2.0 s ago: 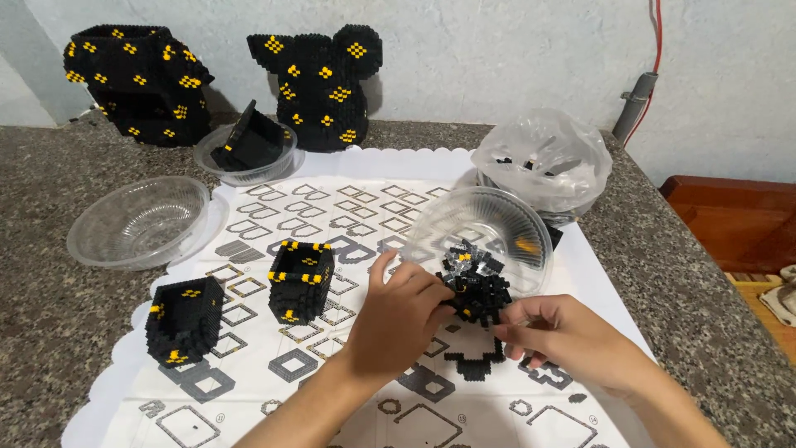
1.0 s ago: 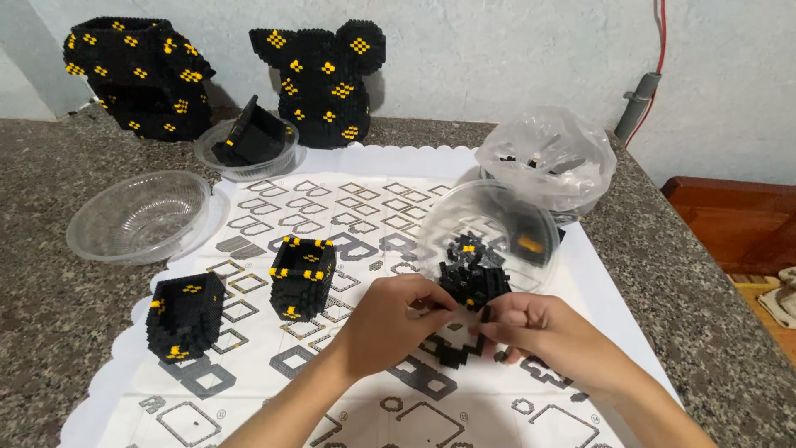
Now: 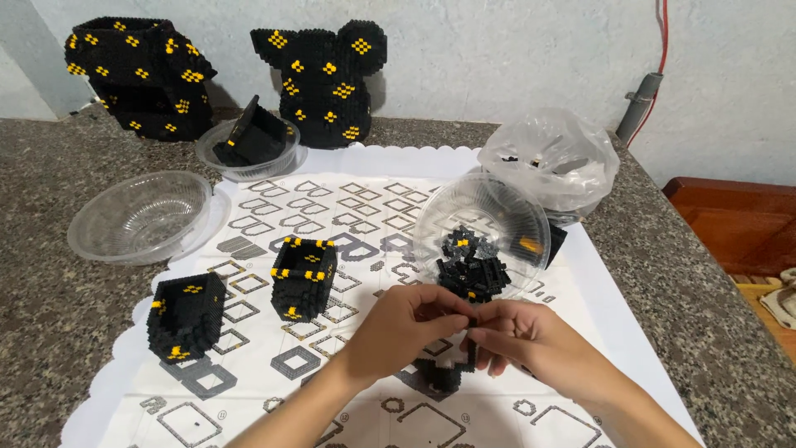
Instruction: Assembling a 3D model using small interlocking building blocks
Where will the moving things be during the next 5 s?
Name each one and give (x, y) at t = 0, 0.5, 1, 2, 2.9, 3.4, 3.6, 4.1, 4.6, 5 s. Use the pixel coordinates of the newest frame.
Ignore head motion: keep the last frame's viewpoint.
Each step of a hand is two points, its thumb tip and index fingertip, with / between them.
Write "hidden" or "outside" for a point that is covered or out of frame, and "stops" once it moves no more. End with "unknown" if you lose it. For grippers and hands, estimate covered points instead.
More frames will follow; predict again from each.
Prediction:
small white plastic hammer: hidden hidden hidden hidden hidden (433, 309) (451, 315) (451, 317) (465, 313) (458, 338)
left hand: (464, 320)/(473, 317) (461, 327)/(476, 313) (461, 329)/(473, 319) (457, 325)/(468, 317) (462, 334)/(470, 326) (420, 313)/(414, 319) (436, 320)/(442, 322) (442, 320)/(446, 322) (455, 319)/(460, 313) (453, 332)/(456, 333)
right hand: (472, 335)/(458, 334) (472, 335)/(461, 340) (472, 335)/(467, 350) (471, 344)/(463, 340) (469, 346)/(449, 340) (467, 380)/(464, 322) (461, 379)/(460, 305) stops

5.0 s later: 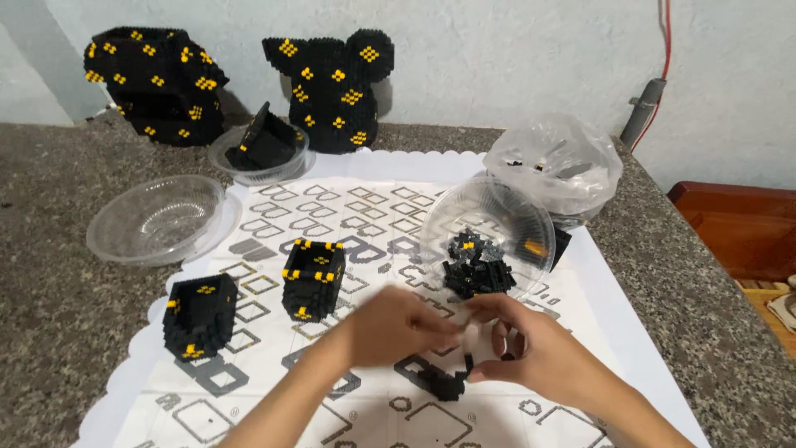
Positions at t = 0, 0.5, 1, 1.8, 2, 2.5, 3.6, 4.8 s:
black block frame assembly: (453, 371) (453, 369) (455, 369) (453, 372) (453, 371) (453, 371) (457, 365) (483, 339)
small white plastic hammer: (465, 337) (472, 324) (462, 310) (469, 333) (473, 324) (467, 331) (415, 306) hidden
left hand: (460, 332)/(462, 332) (465, 329)/(468, 325) (454, 313)/(456, 317) (465, 331)/(468, 334) (469, 329)/(473, 327) (457, 337)/(465, 328) (399, 310)/(413, 324) (437, 311)/(442, 290)
right hand: (470, 377)/(470, 307) (469, 376)/(469, 305) (471, 379)/(468, 313) (470, 377)/(467, 308) (470, 378)/(469, 307) (468, 377)/(466, 310) (471, 373)/(464, 331) (501, 310)/(493, 308)

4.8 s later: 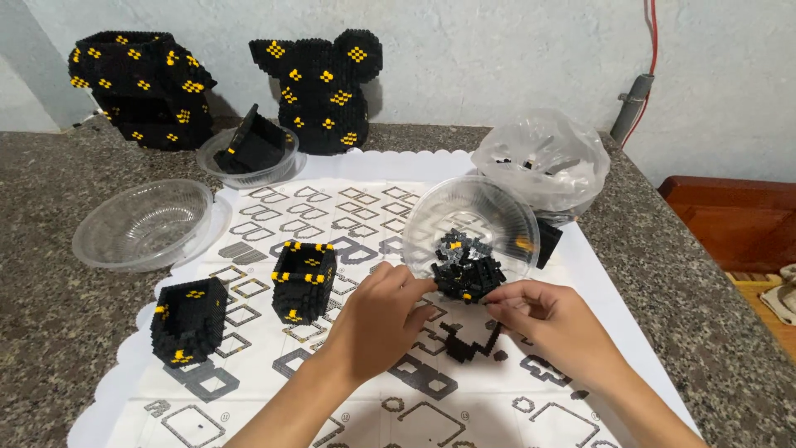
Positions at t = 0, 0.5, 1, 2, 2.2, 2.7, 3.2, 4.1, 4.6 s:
left hand: (428, 311)/(433, 289) (447, 306)/(448, 270) (435, 325)/(478, 309) (449, 309)/(453, 304) (451, 312)/(456, 307) (457, 319)/(460, 309) (458, 313)/(473, 298) (463, 323)/(476, 309) (460, 323)/(475, 308)
right hand: (492, 308)/(485, 306) (496, 302)/(487, 288) (496, 304)/(489, 290) (492, 316)/(479, 298) stops

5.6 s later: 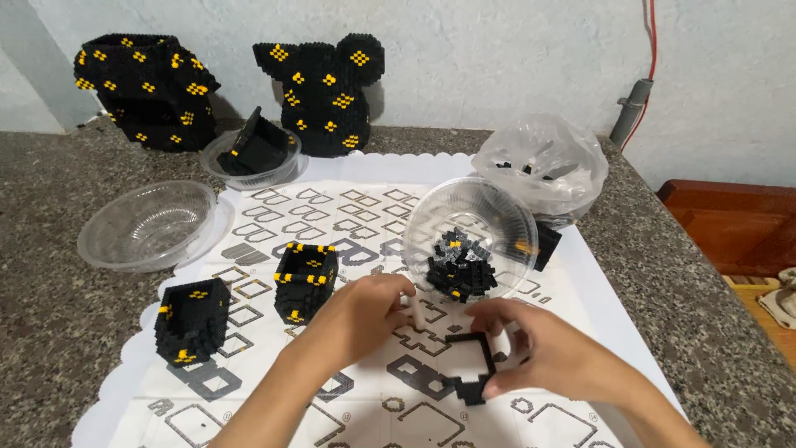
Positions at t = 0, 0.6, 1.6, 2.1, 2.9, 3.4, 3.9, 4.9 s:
small white plastic hammer: (413, 311) (458, 312) (454, 331) (457, 313) (456, 305) (447, 307) (438, 317) hidden
left hand: (406, 317)/(414, 327) (455, 318)/(458, 320) (451, 335)/(454, 340) (451, 318)/(460, 319) (452, 311)/(464, 310) (435, 313)/(446, 316) (431, 312)/(432, 324) (458, 321)/(465, 312)
right hand: (488, 394)/(464, 315) (479, 394)/(459, 325) (479, 396)/(451, 319) (482, 391)/(455, 321) (479, 392)/(460, 327) (481, 391)/(457, 324) (476, 384)/(457, 327) (473, 344)/(461, 320)

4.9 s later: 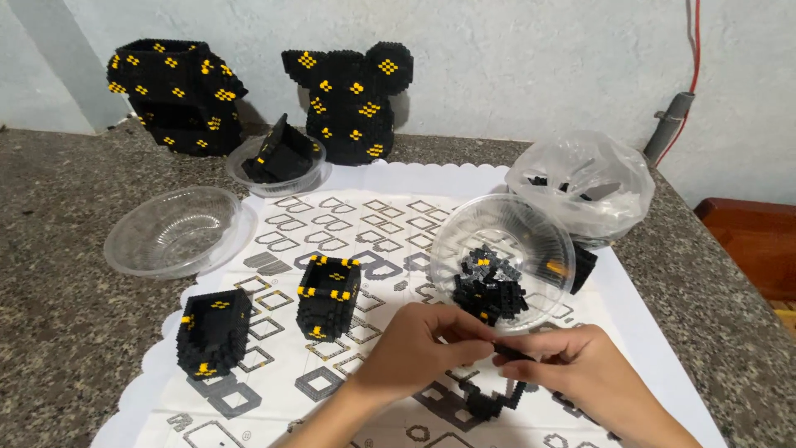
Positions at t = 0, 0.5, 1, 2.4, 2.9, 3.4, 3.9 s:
clear plastic bowl of loose blocks: (502, 264) (502, 264) (502, 264) (518, 269) (529, 279) (534, 282) (539, 284)
left hand: (490, 348)/(497, 338) (486, 346)/(492, 339) (470, 317)/(476, 315) (466, 323)/(479, 313) (478, 329)/(490, 323) (481, 331)/(494, 326) (486, 333)/(498, 327)
right hand: (504, 371)/(490, 344) (515, 357)/(483, 340) (520, 352)/(495, 343) (527, 330)/(516, 295) (530, 321)/(517, 300) (538, 318)/(524, 296) (535, 315)/(524, 286)

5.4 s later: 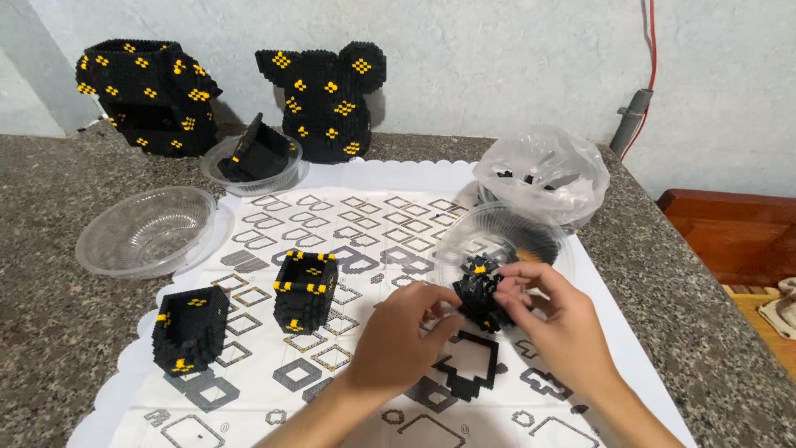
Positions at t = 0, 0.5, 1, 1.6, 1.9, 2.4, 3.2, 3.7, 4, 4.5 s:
black block frame assembly: (471, 365) (476, 371) (472, 368) (473, 381) (475, 387) stops
left hand: (457, 318)/(459, 308) (487, 346)/(483, 336) (453, 344)/(463, 339) (435, 336)/(440, 331) (441, 350)/(450, 346) (439, 354)/(445, 354) (440, 360)/(448, 356) (439, 358)/(450, 359) (444, 356)/(452, 356) (425, 323)/(422, 333)
right hand: (502, 296)/(500, 275) (484, 342)/(481, 308) (481, 353)/(486, 353) (487, 380)/(477, 357) (471, 368)/(472, 353) (480, 358)/(467, 352) (477, 356)/(473, 356) (477, 357)/(472, 356) (479, 356)/(472, 352) (481, 389)/(475, 349)

